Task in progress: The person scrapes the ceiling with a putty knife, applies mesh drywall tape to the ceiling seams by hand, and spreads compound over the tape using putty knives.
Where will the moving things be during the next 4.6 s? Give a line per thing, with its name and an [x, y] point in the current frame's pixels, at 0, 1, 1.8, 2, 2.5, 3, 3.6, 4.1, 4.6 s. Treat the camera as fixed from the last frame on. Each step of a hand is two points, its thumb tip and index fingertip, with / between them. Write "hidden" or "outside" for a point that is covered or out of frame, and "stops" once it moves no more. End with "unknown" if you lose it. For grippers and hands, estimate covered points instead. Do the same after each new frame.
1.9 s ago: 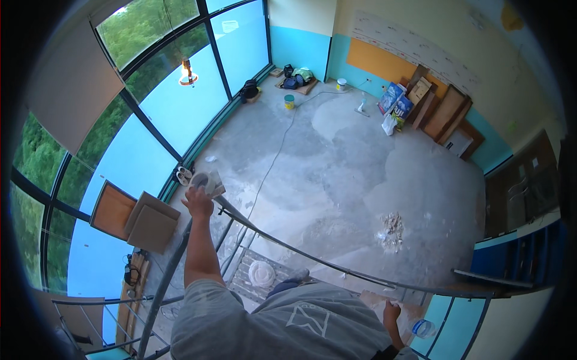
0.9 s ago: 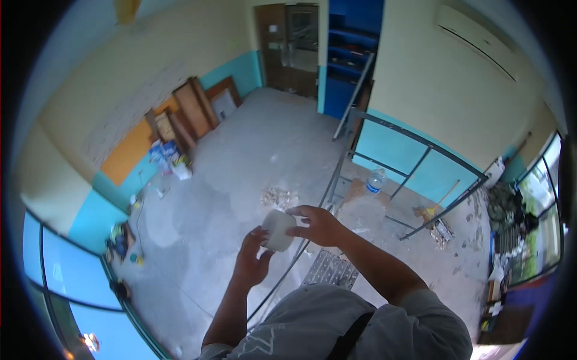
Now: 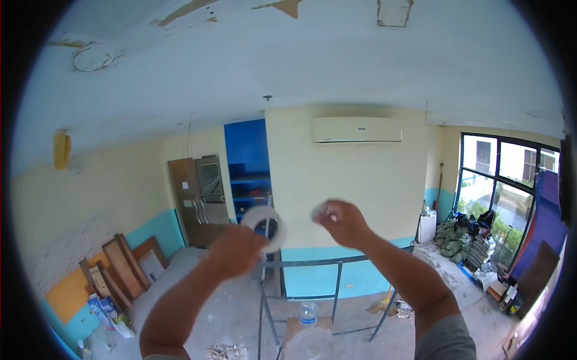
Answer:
roll of white mesh drywall tape: [263, 229] [160, 61] [132, 60] [132, 55] [126, 57] [123, 73] [128, 94] [246, 333] outside
left hand: [263, 257]/[262, 246] [165, 73]/[154, 65] [142, 63]/[129, 60] [140, 56]/[126, 60] [136, 60]/[122, 63] [131, 69]/[118, 76] [137, 93]/[123, 98] [247, 326]/[241, 329] outside
right hand: [315, 218]/[319, 215] [371, 3]/[377, 4] outside outside outside [378, 2]/[380, 7] [380, 24]/[381, 27] [377, 280]/[375, 283] outside

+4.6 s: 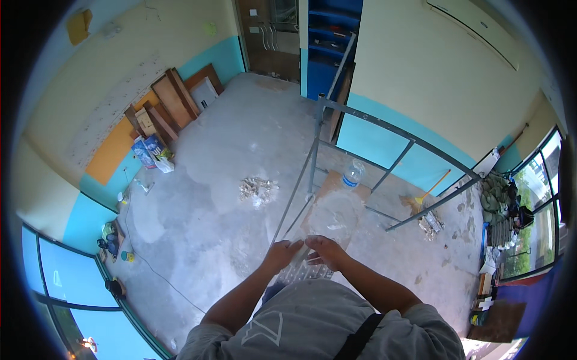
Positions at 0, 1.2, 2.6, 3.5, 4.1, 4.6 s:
roll of white mesh drywall tape: [300, 253] [202, 304] [206, 307] [214, 308] [303, 253] hidden
wide putty knife with wooden grip: hidden outside [175, 325] [158, 328] [140, 357] outside
left hand: [300, 243]/[293, 252] [188, 312]/[178, 310] [188, 331]/[185, 323] [165, 336]/[163, 331] outside/[140, 359] outside
right hand: [309, 240]/[307, 239] [199, 298]/[193, 287] [202, 308]/[195, 295] [210, 305]/[198, 288] [308, 257]/[304, 244] [327, 266]/[325, 252]

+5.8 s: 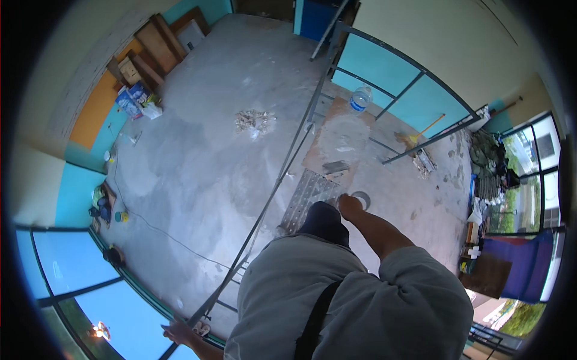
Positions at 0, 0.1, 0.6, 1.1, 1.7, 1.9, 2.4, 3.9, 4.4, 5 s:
roll of white mesh drywall tape: [360, 201] [363, 199] [311, 178] [225, 247] [258, 338] [280, 331] [335, 305] [227, 357] [271, 333] hidden
wide putty knife with wooden grip: [178, 319] [175, 315] [183, 334] stops
left hand: [174, 317]/[163, 327] [168, 309]/[157, 320] [205, 267]/[195, 265] [253, 240]/[242, 236] [271, 323]/[267, 327] [288, 313]/[286, 316] [336, 288]/[334, 292] [237, 332]/[233, 336] [277, 311]/[274, 313] [340, 308]/[342, 309]
right hand: [342, 205]/[344, 203] [347, 200]/[349, 197] [316, 189]/[310, 179] [237, 215]/[232, 203] [242, 246]/[244, 246] [247, 247]/[247, 247] [261, 221]/[256, 216] [272, 184]/[271, 183] [275, 158]/[276, 156] [262, 173]/[263, 169]

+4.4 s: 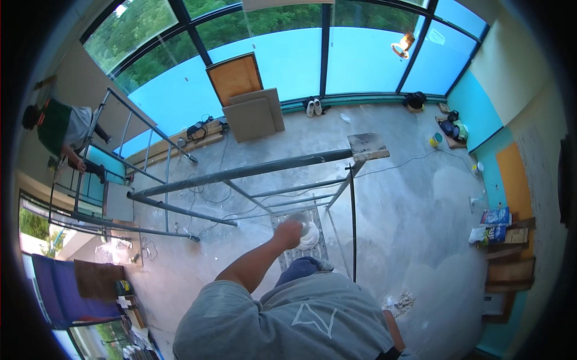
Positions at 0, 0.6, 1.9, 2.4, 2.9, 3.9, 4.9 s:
roll of white mesh drywall tape: [298, 223] hidden [206, 182] [254, 155] [354, 131] [393, 162] hidden
left hand: [300, 235]/[300, 229] [237, 258]/[234, 255] [210, 196]/[204, 191] [252, 171]/[250, 163] [346, 151]/[353, 145] [389, 332]/[410, 324] unknown
right hand: [376, 326]/[377, 327] [378, 311]/[380, 313] [362, 249]/[362, 251] [360, 299]/[361, 297] [348, 324]/[350, 325] [368, 348]/[371, 343] unknown

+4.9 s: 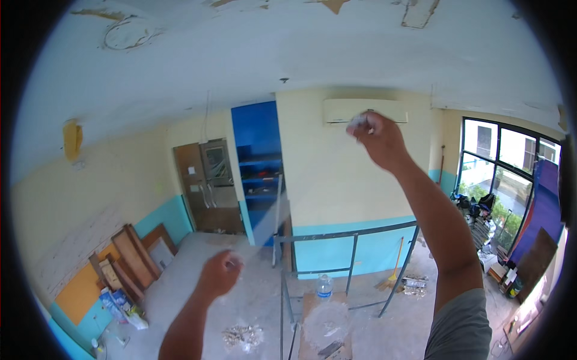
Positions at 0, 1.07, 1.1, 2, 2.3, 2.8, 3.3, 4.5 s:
cut strip of mesh tape: [278, 214] [288, 6] [291, 7] outside stops
left hand: [241, 266]/[237, 259] [172, 47]/[169, 46] [172, 46]/[168, 44] [160, 35]/[159, 32] [166, 35]/[156, 35] [173, 29]/[168, 32] [171, 26]/[166, 33] [174, 31]/[170, 30]
right hand: [351, 130]/[356, 129] [401, 6]/[409, 11] [403, 4]/[410, 10] outside/[398, 1] outside/[399, 2] outside stops

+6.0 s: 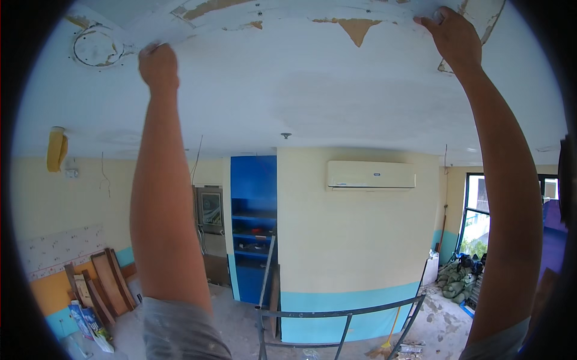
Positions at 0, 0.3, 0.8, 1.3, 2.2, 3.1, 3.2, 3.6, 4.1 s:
cut strip of mesh tape: [290, 13] [301, 14] [323, 13] stops
left hand: [157, 44]/[162, 41] [222, 24]/[222, 20] [279, 24]/[274, 19] [289, 21]/[274, 15] [247, 28]/[235, 23] stops
right hand: [417, 16]/[442, 22] [428, 24]/[449, 18] [427, 28]/[441, 27] [431, 37]/[438, 34] [411, 49]/[422, 41] [429, 42]/[446, 57] [422, 39]/[440, 57] [423, 44]/[443, 62] [427, 50]/[446, 73]

